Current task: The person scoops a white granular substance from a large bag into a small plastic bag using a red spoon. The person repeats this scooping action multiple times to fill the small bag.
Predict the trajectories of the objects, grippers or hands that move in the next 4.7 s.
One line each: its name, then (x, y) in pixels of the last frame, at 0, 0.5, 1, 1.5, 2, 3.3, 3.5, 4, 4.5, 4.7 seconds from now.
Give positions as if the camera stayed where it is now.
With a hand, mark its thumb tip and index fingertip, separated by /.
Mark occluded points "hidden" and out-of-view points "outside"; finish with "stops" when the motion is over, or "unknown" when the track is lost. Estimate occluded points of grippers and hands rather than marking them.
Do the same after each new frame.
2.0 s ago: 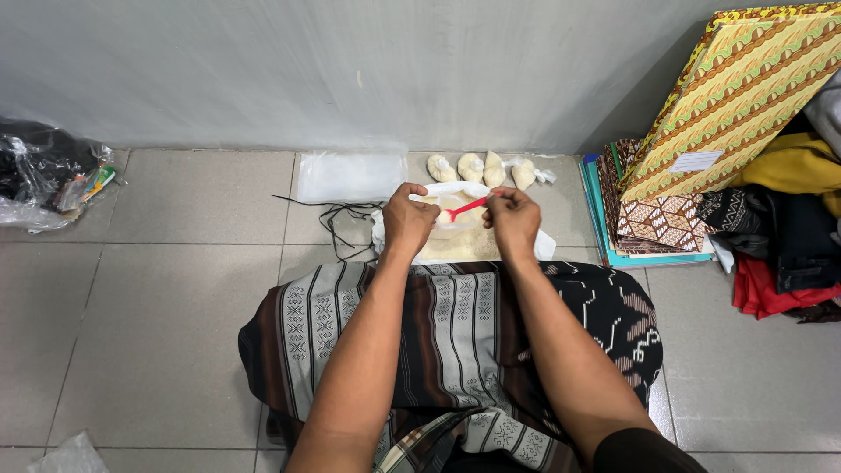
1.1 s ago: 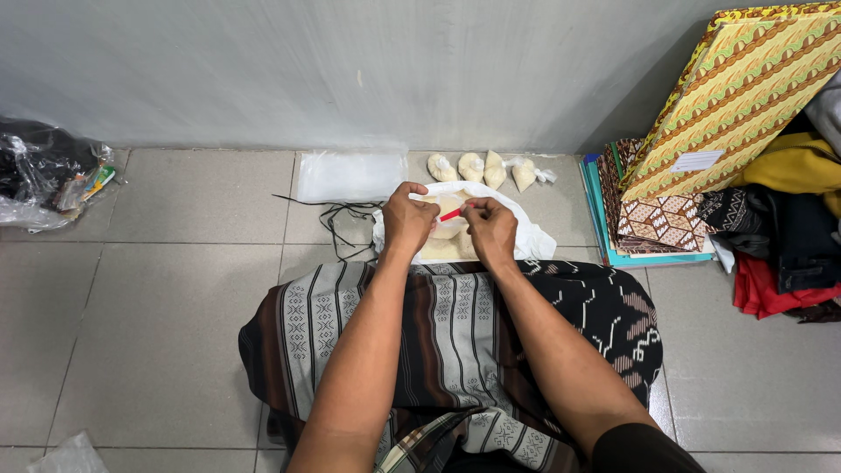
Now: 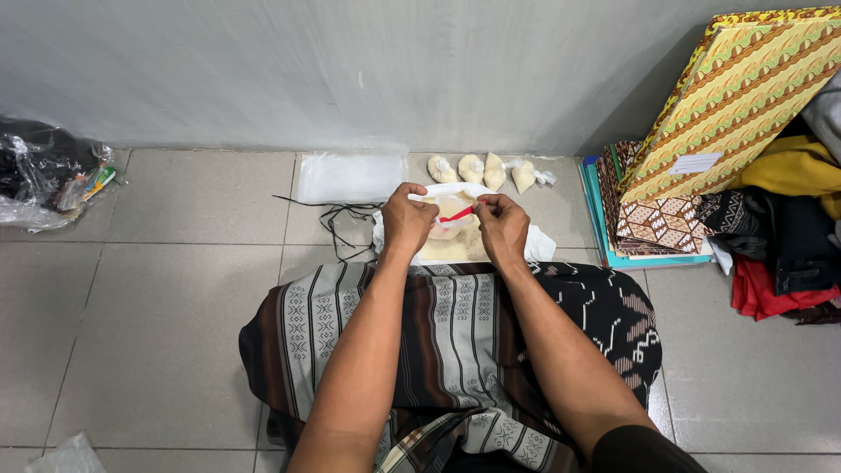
red plastic spoon: (459, 214) (462, 212) (465, 213) (467, 209) (507, 191) (491, 203) (496, 208) (492, 201) (504, 203) (506, 214)
right hand: (477, 203)/(479, 201) (480, 199)/(484, 195) (480, 199)/(484, 195) (482, 198)/(486, 189) (543, 178)/(542, 172) (496, 202)/(495, 195) (499, 205)/(499, 199) (498, 199)/(497, 195) (516, 194)/(513, 193) (519, 198)/(520, 197)

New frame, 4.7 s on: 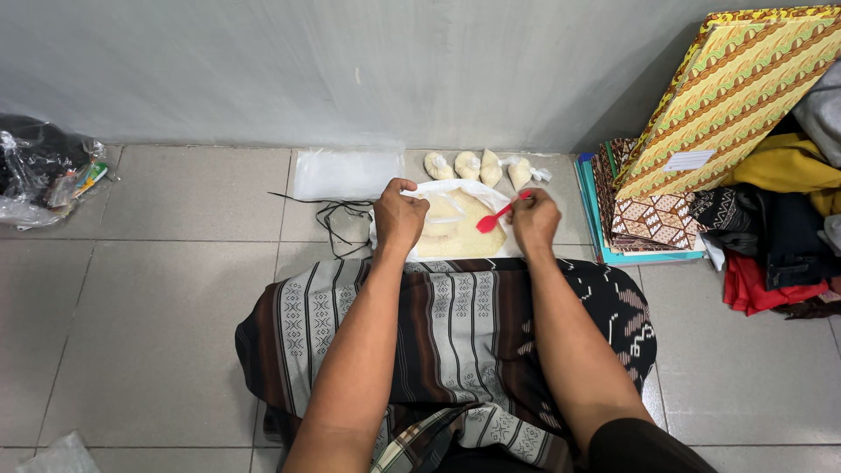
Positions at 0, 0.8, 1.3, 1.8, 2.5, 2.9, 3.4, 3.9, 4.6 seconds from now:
red plastic spoon: (502, 213) (497, 219) (494, 203) (480, 197) (457, 206) (453, 211) (453, 212) (458, 209) (462, 210)
right hand: (515, 197)/(517, 196) (520, 199)/(516, 199) (522, 181)/(517, 182) (511, 180)/(507, 183) (475, 194)/(478, 199) (463, 200)/(468, 207) (465, 201)/(470, 207) (473, 197)/(478, 204) (471, 198)/(476, 204)

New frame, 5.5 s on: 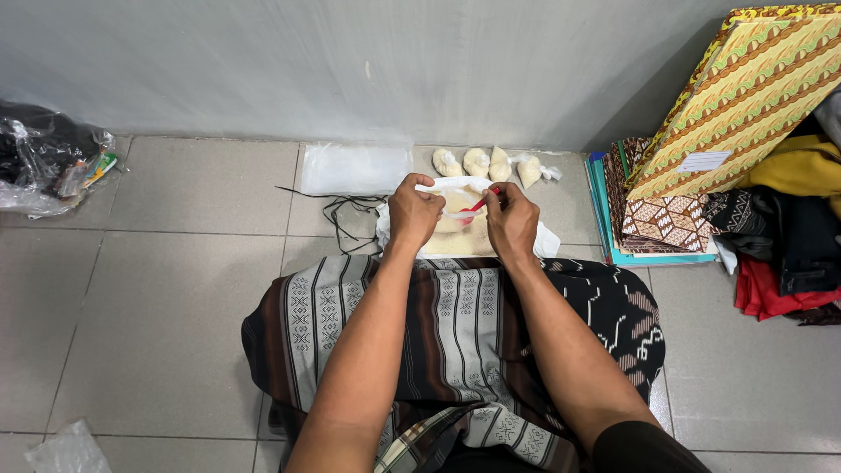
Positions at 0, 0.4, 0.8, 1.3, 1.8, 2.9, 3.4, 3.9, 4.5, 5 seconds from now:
red plastic spoon: (478, 205) (480, 203) (467, 206) (466, 209) (467, 209) (470, 205) (466, 209) (459, 211) (454, 213) (452, 212)
right hand: (487, 190)/(490, 191) (486, 190)/(491, 189) (474, 197)/(478, 198) (475, 197)/(479, 200) (475, 198)/(479, 204) (472, 196)/(477, 194) (469, 200)/(474, 198) (463, 202)/(471, 201) (458, 203)/(466, 202) (457, 204)/(460, 205)

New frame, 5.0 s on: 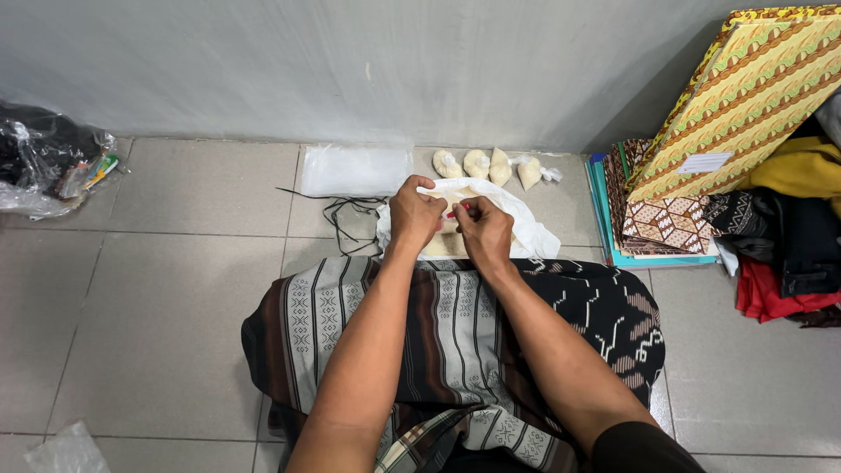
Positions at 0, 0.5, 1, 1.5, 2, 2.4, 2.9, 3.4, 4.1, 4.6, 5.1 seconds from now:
red plastic spoon: (452, 214) (453, 215) (453, 211) (451, 212) (461, 213) (469, 212) (513, 186) (501, 224) (479, 232) (502, 220) (484, 204)
right hand: (457, 206)/(461, 207) (456, 205)/(460, 209) (463, 207)/(466, 203) (456, 216)/(460, 209) (464, 212)/(468, 208) (472, 205)/(474, 200) (548, 175)/(548, 177) (515, 205)/(517, 209) (490, 213)/(492, 217) (522, 194)/(521, 201) (516, 181)/(515, 188)

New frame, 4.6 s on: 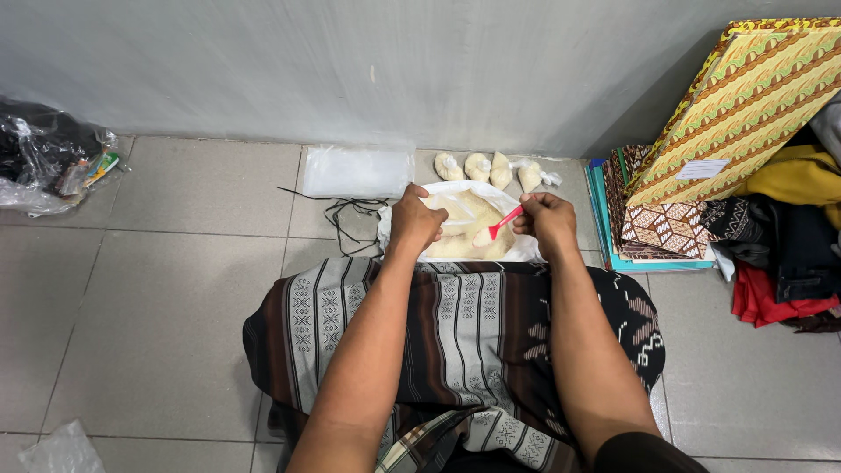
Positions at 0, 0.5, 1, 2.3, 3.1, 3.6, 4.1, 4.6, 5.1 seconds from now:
red plastic spoon: (503, 221) (486, 205) (475, 206) (463, 211) (463, 211) (465, 211) stops
left hand: (444, 214)/(426, 196) (446, 213)/(429, 199) (445, 210)/(437, 207) stops
right hand: (524, 196)/(522, 202) (518, 183)/(517, 189) (502, 186)/(502, 193) (478, 198)/(480, 206) (482, 196)/(483, 206) stops

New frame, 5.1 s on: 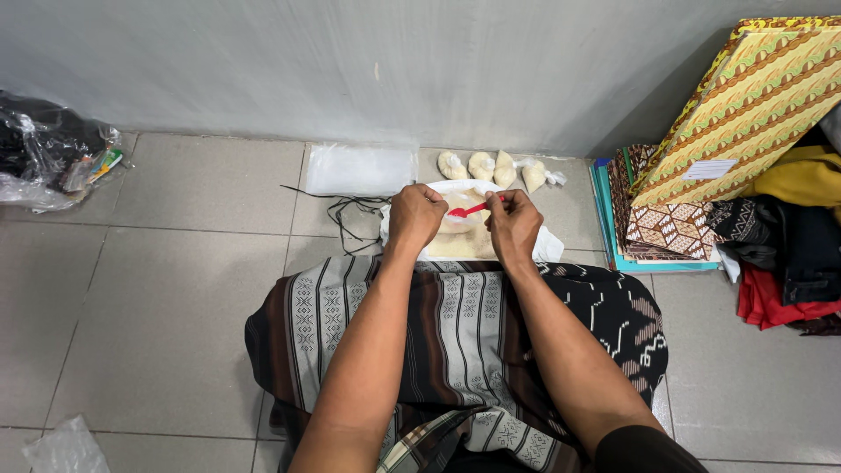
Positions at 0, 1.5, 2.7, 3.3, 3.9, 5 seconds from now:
red plastic spoon: (473, 209) (481, 209) (527, 215) (509, 225) (493, 235) (502, 207)
right hand: (489, 193)/(491, 202) (490, 194)/(497, 197) (547, 194)/(547, 184) (526, 203)/(525, 203) (507, 215)/(508, 221) (532, 188)/(532, 194)

